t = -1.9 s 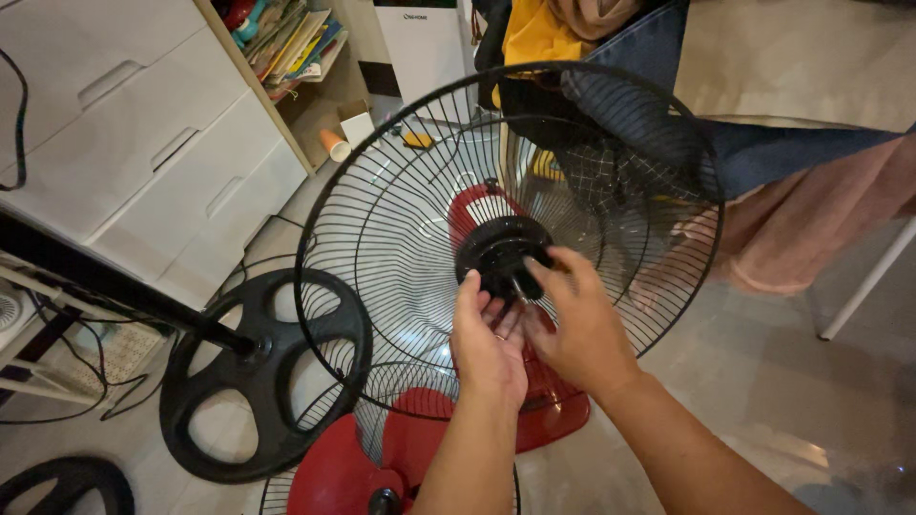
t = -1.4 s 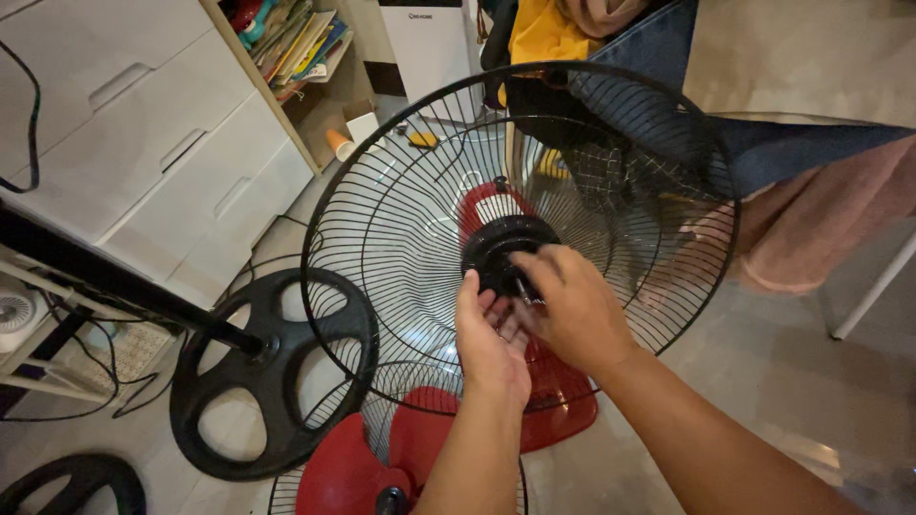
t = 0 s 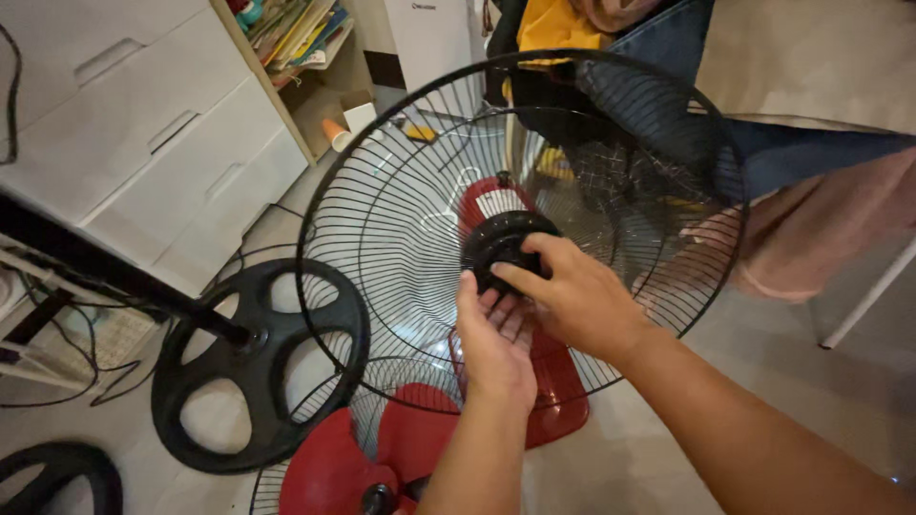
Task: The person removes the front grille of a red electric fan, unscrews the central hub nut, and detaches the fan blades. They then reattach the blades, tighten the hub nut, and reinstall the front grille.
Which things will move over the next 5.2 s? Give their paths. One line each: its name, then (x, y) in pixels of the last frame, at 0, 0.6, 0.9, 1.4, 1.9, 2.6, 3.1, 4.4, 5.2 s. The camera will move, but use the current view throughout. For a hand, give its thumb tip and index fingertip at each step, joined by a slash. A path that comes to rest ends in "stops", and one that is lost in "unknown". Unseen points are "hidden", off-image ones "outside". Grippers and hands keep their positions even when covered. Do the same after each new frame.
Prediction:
left hand: (461, 283)/(498, 287) (452, 283)/(497, 286) (453, 286)/(500, 287) (451, 288)/(500, 285) (449, 285)/(497, 285) (451, 284)/(512, 286) (449, 283)/(512, 287) (450, 285)/(490, 282) (373, 418)/(389, 422)
right hand: (531, 307)/(503, 268) (525, 301)/(522, 263) (540, 305)/(498, 268) (523, 298)/(510, 258) (506, 310)/(504, 259) (496, 282)/(539, 251) (511, 298)/(529, 244) (515, 336)/(588, 257) (467, 429)/(476, 419)

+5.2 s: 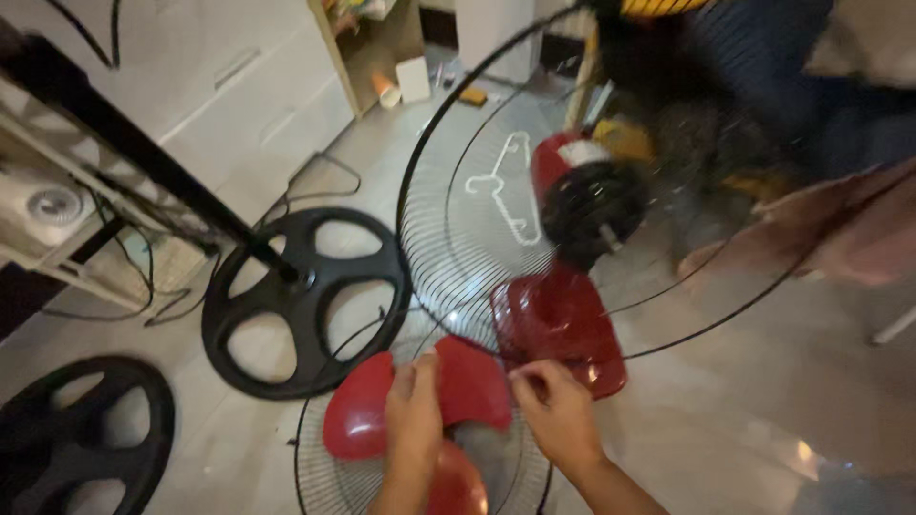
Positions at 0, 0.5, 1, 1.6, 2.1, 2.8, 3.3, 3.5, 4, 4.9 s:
red three-blade fan propeller: (422, 426) (425, 430) (429, 426) (429, 488) (580, 510) (790, 346) (748, 337) (782, 335) (780, 337) (663, 249)
small black hub nut: hidden hidden (428, 430) (465, 500) (759, 478) hidden hidden hidden hidden hidden
left hand: (426, 356)/(437, 364) (426, 437)/(423, 395) (425, 448)/(426, 405) (448, 511)/(441, 465) outside/(542, 434) (747, 346)/(746, 268) (619, 338)/(631, 332) (612, 232)/(593, 224) (631, 247)/(626, 256) (580, 193)/(582, 199)
right hand: (517, 377)/(524, 369) (475, 445)/(480, 441) (466, 451)/(471, 443) outside/(466, 480) (674, 461)/(692, 413) (732, 342)/(813, 254) (739, 353)/(768, 310) (781, 353)/(810, 317) (789, 350)/(805, 309) (674, 293)/(669, 219)

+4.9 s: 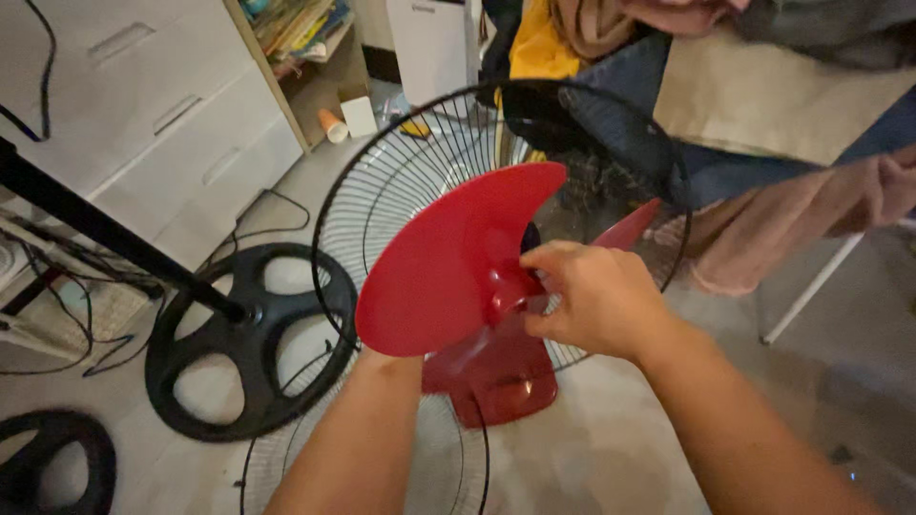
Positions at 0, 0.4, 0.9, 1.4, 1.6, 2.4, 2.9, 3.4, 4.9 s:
red three-blade fan propeller: (508, 293) (499, 310) (504, 309) (529, 367) (512, 327) (528, 345) (538, 348) (544, 344) (519, 326)
small black hub nut: hidden hidden hidden (624, 400) (625, 386) hidden hidden (610, 356) (585, 319)
left hand: (467, 245)/(475, 247) (417, 309)/(461, 296) (494, 340)/(480, 316) (502, 352)/(496, 339) (477, 325)/(477, 325) (479, 344)/(486, 342) (497, 383)/(500, 373) (420, 339)/(433, 328) (496, 292)/(516, 293)
right hand: (529, 325)/(526, 266) (524, 332)/(511, 281) (523, 323)/(519, 275) (571, 356)/(638, 351) (568, 348)/(625, 336) (549, 364)/(555, 362) (554, 357)/(567, 357) (560, 363)/(580, 330) (542, 334)/(556, 292)

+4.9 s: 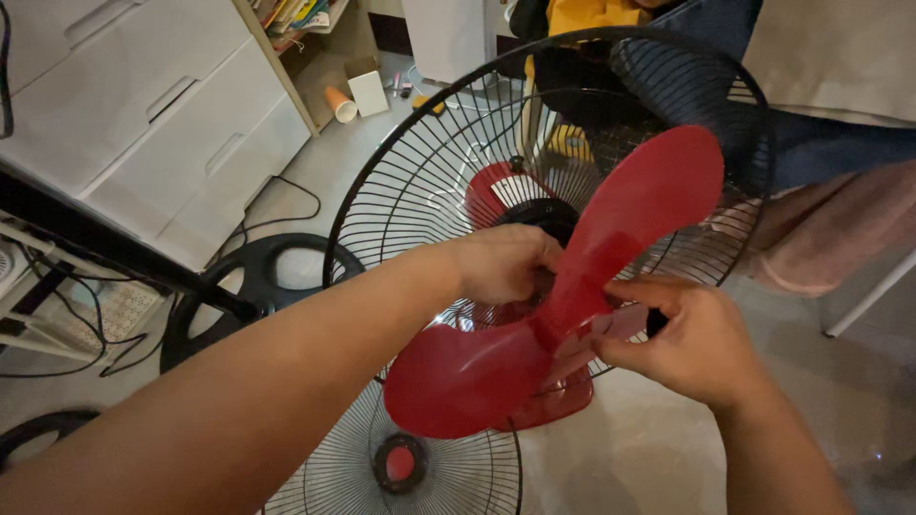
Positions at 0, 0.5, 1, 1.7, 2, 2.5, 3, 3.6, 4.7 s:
red three-blade fan propeller: (570, 329) (579, 332) (577, 329) (574, 318) (568, 325) (569, 296) (564, 296) (558, 279) (562, 277)
small black hub nut: (655, 322) (675, 322) (667, 319) hidden hidden hidden (645, 318) (561, 300) (570, 298)
left hand: (541, 288)/(565, 288) (541, 290)/(563, 292) (538, 289)/(559, 294) (522, 265)/(563, 256) (519, 325)/(510, 278) (548, 310)/(519, 289) (544, 310)/(510, 309) (519, 303)/(546, 309) (523, 294)/(544, 311)
right hand: (601, 341)/(616, 287) (611, 342)/(624, 293) (600, 341)/(623, 297) (585, 326)/(620, 291) (588, 323)/(600, 287) (594, 293)/(604, 254) (613, 316)/(632, 279) (553, 316)/(580, 282) (557, 320)/(592, 296)

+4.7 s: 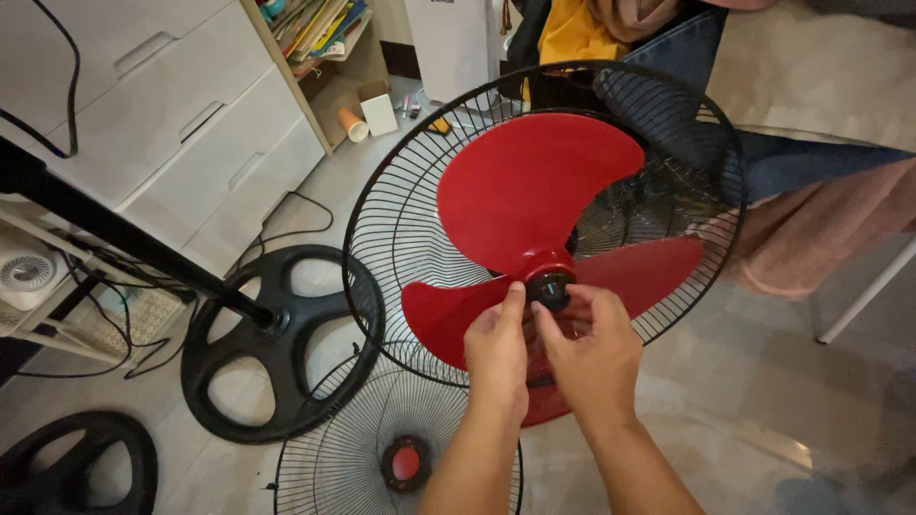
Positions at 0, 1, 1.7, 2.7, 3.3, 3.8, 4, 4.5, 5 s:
right hand: (539, 307)/(568, 287) (555, 309)/(572, 281) (567, 298)/(587, 306) (572, 280)/(570, 314) (571, 286)/(583, 310) (548, 295)/(592, 273) (545, 300)/(600, 273) (554, 295)/(579, 276) (556, 283)/(591, 278)

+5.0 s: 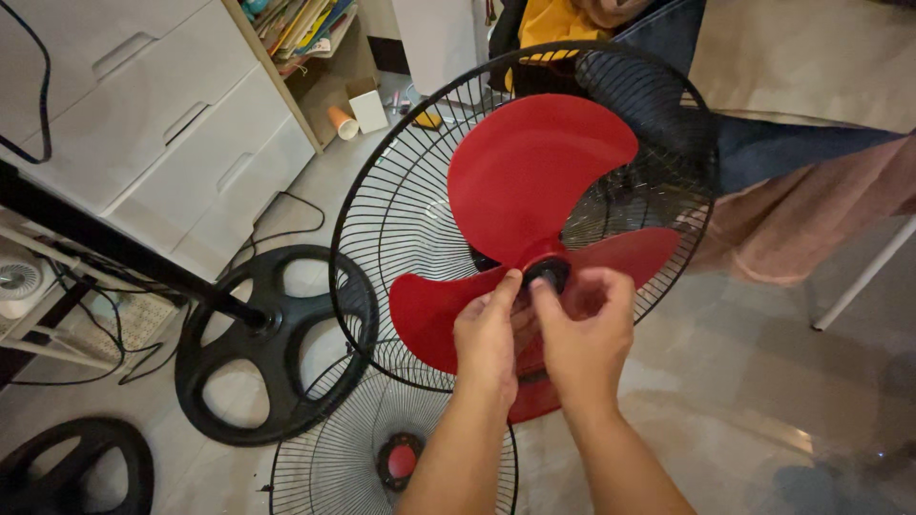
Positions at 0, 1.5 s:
left hand: (510, 273)/(519, 286) (505, 264)/(507, 266)

